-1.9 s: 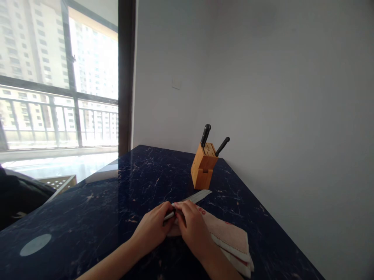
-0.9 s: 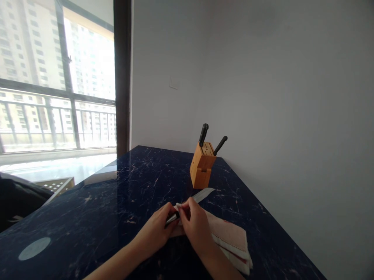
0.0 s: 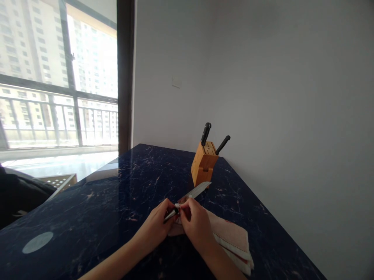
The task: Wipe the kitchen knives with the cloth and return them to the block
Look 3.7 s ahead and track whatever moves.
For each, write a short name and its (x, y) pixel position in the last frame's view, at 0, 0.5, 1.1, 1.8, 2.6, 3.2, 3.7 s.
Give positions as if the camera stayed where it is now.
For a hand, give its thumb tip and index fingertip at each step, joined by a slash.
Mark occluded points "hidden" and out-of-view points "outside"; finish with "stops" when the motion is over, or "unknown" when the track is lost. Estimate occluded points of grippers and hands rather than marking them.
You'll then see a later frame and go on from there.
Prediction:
pale pink cloth with red print: (222, 235) (222, 235) (223, 236) (221, 230) (218, 222) (213, 217) (209, 213)

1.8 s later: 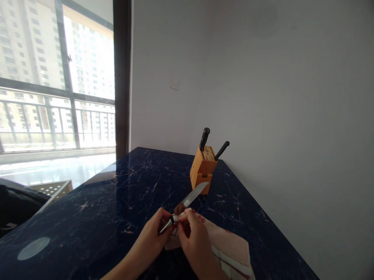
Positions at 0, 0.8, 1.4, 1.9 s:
pale pink cloth with red print: (221, 243) (217, 235) (212, 229) (208, 225)

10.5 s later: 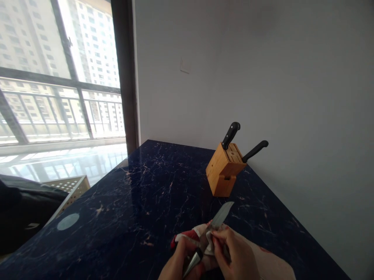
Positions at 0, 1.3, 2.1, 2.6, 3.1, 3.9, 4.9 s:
large knife with steel and black handle: hidden (178, 226) (171, 226) (175, 227) (176, 237) (177, 234) (185, 230)
pale pink cloth with red print: (248, 254) (261, 257) (264, 252) (261, 253) (258, 253) (258, 253) (261, 244)
right hand: (217, 241)/(213, 238) outside/(199, 270) (219, 238)/(214, 222) (225, 226)/(221, 220) (205, 247)/(200, 241) (212, 243)/(203, 234) (210, 247)/(211, 241)

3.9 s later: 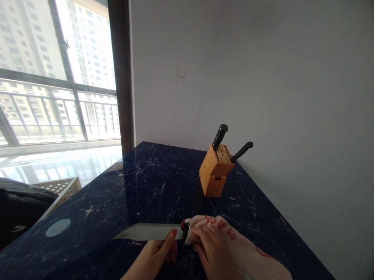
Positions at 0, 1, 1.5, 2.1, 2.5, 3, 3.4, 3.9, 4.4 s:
large knife with steel and black handle: (165, 233) (173, 229) (171, 228) (168, 225) (172, 229) (173, 233) (170, 233) (170, 233) (158, 221)
pale pink cloth with red print: (241, 248) (244, 240) (244, 240) (251, 251) (243, 255) (248, 264) (253, 263) (252, 258) (237, 253)
left hand: (179, 230)/(178, 259) (179, 236)/(180, 263) (174, 226)/(181, 217) (175, 225)/(178, 217) (182, 231)/(185, 224) (184, 236)/(187, 227) (180, 232)/(183, 224) (176, 226)/(178, 222) (159, 213)/(163, 208)
right hand: (199, 241)/(191, 233) (196, 244)/(198, 239) (203, 237)/(199, 229) (211, 226)/(209, 224) (193, 243)/(193, 241) (195, 244)/(195, 244) (195, 237)/(191, 227) (197, 236)/(194, 232) (189, 248)/(185, 233)

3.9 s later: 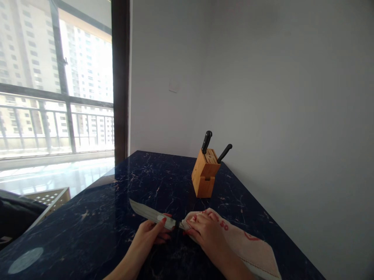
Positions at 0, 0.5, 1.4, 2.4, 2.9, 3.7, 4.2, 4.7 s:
large knife with steel and black handle: (164, 221) (155, 208) (246, 168) (220, 150) (216, 161) stops
small black-handled knife: (221, 159) (221, 159) (221, 159) (222, 153) (223, 150) (239, 161) (168, 218) (169, 208)
pale pink cloth with red print: (235, 241) (222, 237) (209, 231) (209, 231) (209, 231) (209, 231) (209, 231) (213, 233)
left hand: (169, 217)/(172, 217) (154, 206)/(158, 203) (167, 215)/(174, 224) (165, 215)/(170, 223) (166, 214)/(169, 222) (168, 216)/(172, 226) (172, 227)/(180, 220) (170, 219)/(172, 223)
right hand: (188, 227)/(186, 225) (181, 237)/(178, 225) (251, 164)/(252, 168) (214, 142)/(220, 146) (226, 147)/(223, 154) (268, 163)/(272, 159) (186, 226)/(181, 225) (187, 238)/(182, 218)

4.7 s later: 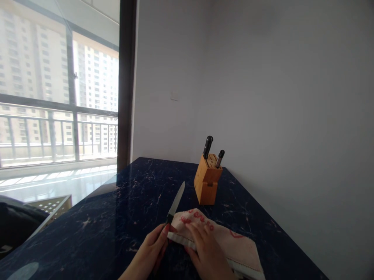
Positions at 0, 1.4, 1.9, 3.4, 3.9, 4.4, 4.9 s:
small black-handled knife: (171, 215) (186, 235) (186, 235) (187, 241) (185, 237) stops
pale pink cloth with red print: (217, 241) (238, 251) (234, 251) (252, 259) (244, 256) (237, 255) (236, 255)
left hand: (172, 225)/(175, 231) (183, 246)/(182, 263) (184, 247)/(182, 264) (185, 251)/(183, 269) (182, 244)/(182, 259) (183, 248)/(182, 266) (183, 247)/(182, 263)
right hand: (191, 248)/(185, 226) (197, 232)/(193, 233) (194, 237)/(188, 234) (213, 216)/(211, 218) (202, 225)/(201, 228) (193, 237)/(189, 239) (192, 239)/(190, 242)

